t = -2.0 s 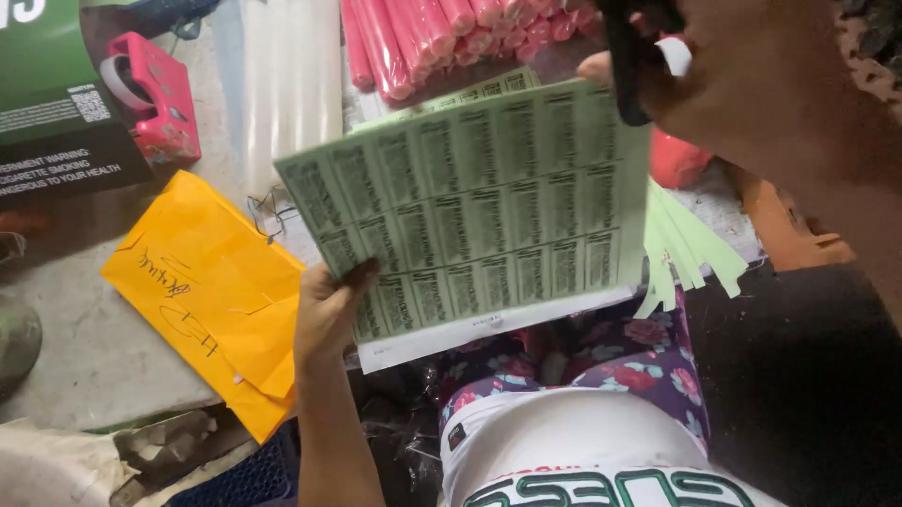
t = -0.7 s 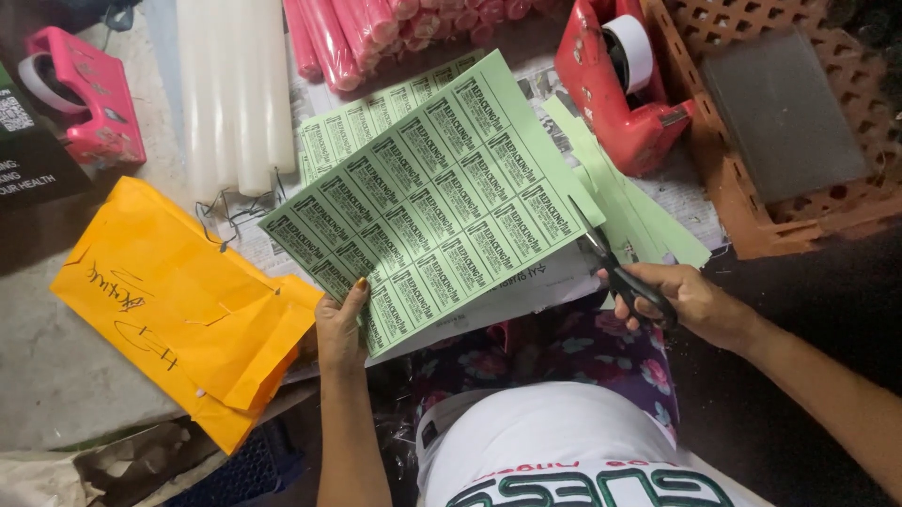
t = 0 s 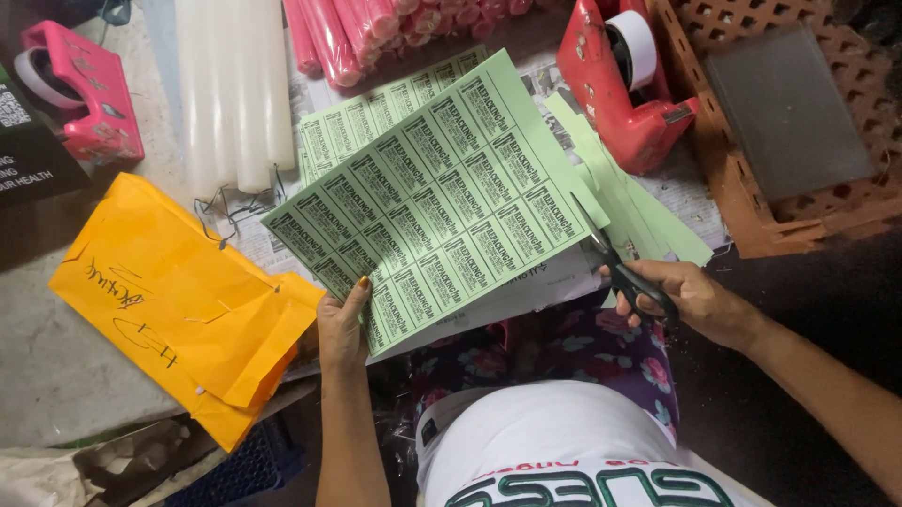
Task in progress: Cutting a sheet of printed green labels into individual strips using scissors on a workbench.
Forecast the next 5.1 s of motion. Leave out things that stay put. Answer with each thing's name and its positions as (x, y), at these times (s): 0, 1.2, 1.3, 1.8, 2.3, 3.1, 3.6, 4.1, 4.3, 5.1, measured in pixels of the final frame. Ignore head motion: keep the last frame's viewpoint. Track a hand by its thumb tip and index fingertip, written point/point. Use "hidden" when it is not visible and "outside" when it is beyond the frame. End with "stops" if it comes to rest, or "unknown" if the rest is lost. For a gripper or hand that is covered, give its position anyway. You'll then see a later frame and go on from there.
black-handled scissors: (617, 268) (634, 267) (637, 268) (648, 244) (643, 245) (628, 193) (626, 186) (614, 205) (614, 223) (591, 236)
green label sheet: (430, 208) (471, 218) (475, 217) (492, 236) (495, 240) (507, 247) (445, 217) (413, 155) stops
yellow envelope: (183, 307) (183, 307) (183, 307) (183, 307) (183, 307) (183, 307) (183, 307) (183, 307) (183, 307) (179, 283)
left hand: (366, 282)/(357, 282) (388, 287)/(387, 285) (393, 285)/(391, 280) (408, 294)/(409, 288) (415, 298)/(416, 292) (428, 289)/(426, 292) (386, 268)/(381, 272) (338, 184)/(307, 196) (330, 253)/(329, 249) (264, 311)/(247, 324)
right hand: (641, 296)/(602, 277) (646, 292)/(627, 296) (646, 295)/(629, 297) (664, 273)/(620, 267) (649, 270)/(635, 280) (617, 207)/(615, 221) (620, 214)/(616, 205) (615, 245)/(608, 232) (614, 265)/(609, 230) (592, 285)/(587, 242)

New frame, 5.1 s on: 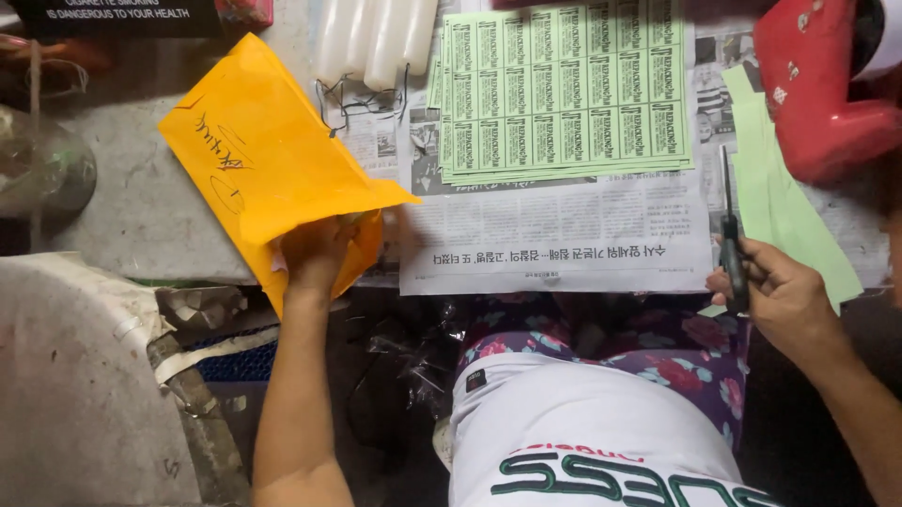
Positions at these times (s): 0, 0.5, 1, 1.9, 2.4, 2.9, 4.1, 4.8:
black-handled scissors: (730, 237) (726, 238) (719, 235) (686, 196) (687, 192) (708, 222) (790, 345) (807, 301)
green label sheet: hidden hidden hidden (545, 237) (549, 238) (551, 263) (540, 187) (563, 175)
yellow envelope: (279, 166) (274, 169) (270, 169) (291, 185) stops
left hand: (358, 216)/(336, 224) (343, 217)/(332, 210) (351, 230)/(349, 237) (622, 201)/(617, 196) (432, 295)/(432, 303) (476, 307)/(475, 302) (452, 249)/(417, 252) (472, 236)/(421, 242)
right hand: (713, 288)/(720, 242) (718, 286)/(725, 243) (706, 286)/(710, 245) (685, 244)/(695, 196) (670, 240)/(695, 199) (692, 271)/(710, 229) (797, 392)/(769, 343) (816, 347)/(776, 303)

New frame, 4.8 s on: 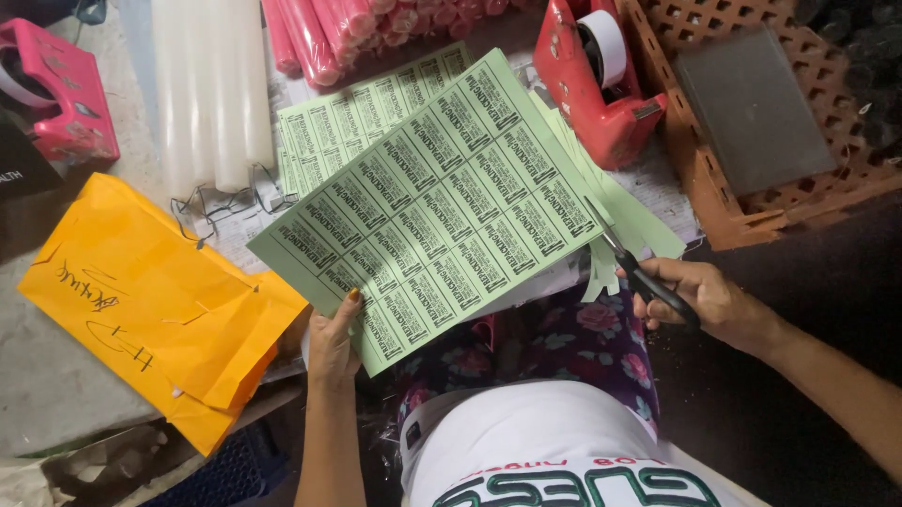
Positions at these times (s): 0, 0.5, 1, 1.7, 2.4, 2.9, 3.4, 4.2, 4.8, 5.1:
black-handled scissors: (634, 270) (626, 273) (624, 286) (432, 253) (375, 228) (374, 228) (381, 236) (597, 220) (634, 262) (632, 250)
green label sheet: (430, 214) (432, 221) (419, 227) (405, 244) (414, 222) (428, 219) (418, 223) (391, 240) (416, 202) (417, 196)
green label sheet: hidden hidden hidden hidden (377, 227) (408, 220) (413, 219) (406, 325) stops
left hand: (356, 298)/(322, 313) (358, 302)/(319, 316) (350, 304)/(342, 295) (351, 316)/(323, 277) (379, 309)/(347, 260) (373, 316)/(345, 262) (377, 307)/(301, 274) (344, 326)/(338, 320) (350, 304)/(349, 307) (351, 305)/(348, 306)
right hand: (648, 309)/(618, 278) (637, 319)/(618, 292) (640, 322)/(613, 297) (427, 302)/(431, 256) (363, 269)/(372, 245) (364, 269)/(370, 246) (362, 271)/(374, 248) (601, 272)/(588, 226) (654, 302)/(618, 270) (650, 288)/(615, 265)

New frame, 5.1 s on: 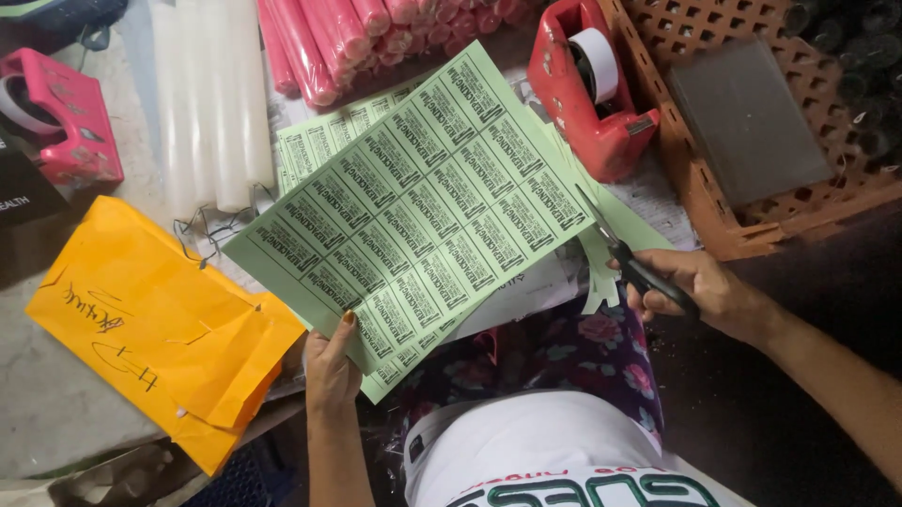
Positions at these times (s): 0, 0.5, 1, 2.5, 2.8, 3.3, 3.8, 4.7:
black-handled scissors: (629, 261) (627, 260) (627, 257) (632, 251) (628, 245) (619, 229) (610, 206) (513, 188)
green label sheet: (414, 208) (415, 213) (417, 213) (474, 258) (477, 259) (481, 270) (490, 277) (357, 157)
left hand: (350, 319)/(347, 320) (354, 319)/(354, 316) (356, 323)/(357, 321) (382, 342)/(385, 324) (389, 344)/(394, 332) (397, 349)/(402, 339) (400, 349)/(405, 337) (384, 339)/(377, 319)
right hand: (647, 299)/(613, 275) (648, 297)/(611, 270) (650, 294)/(611, 274) (650, 283)/(633, 295) (635, 281)/(626, 282) (626, 255)/(594, 243) (614, 229)/(604, 236) (491, 190)/(507, 185)

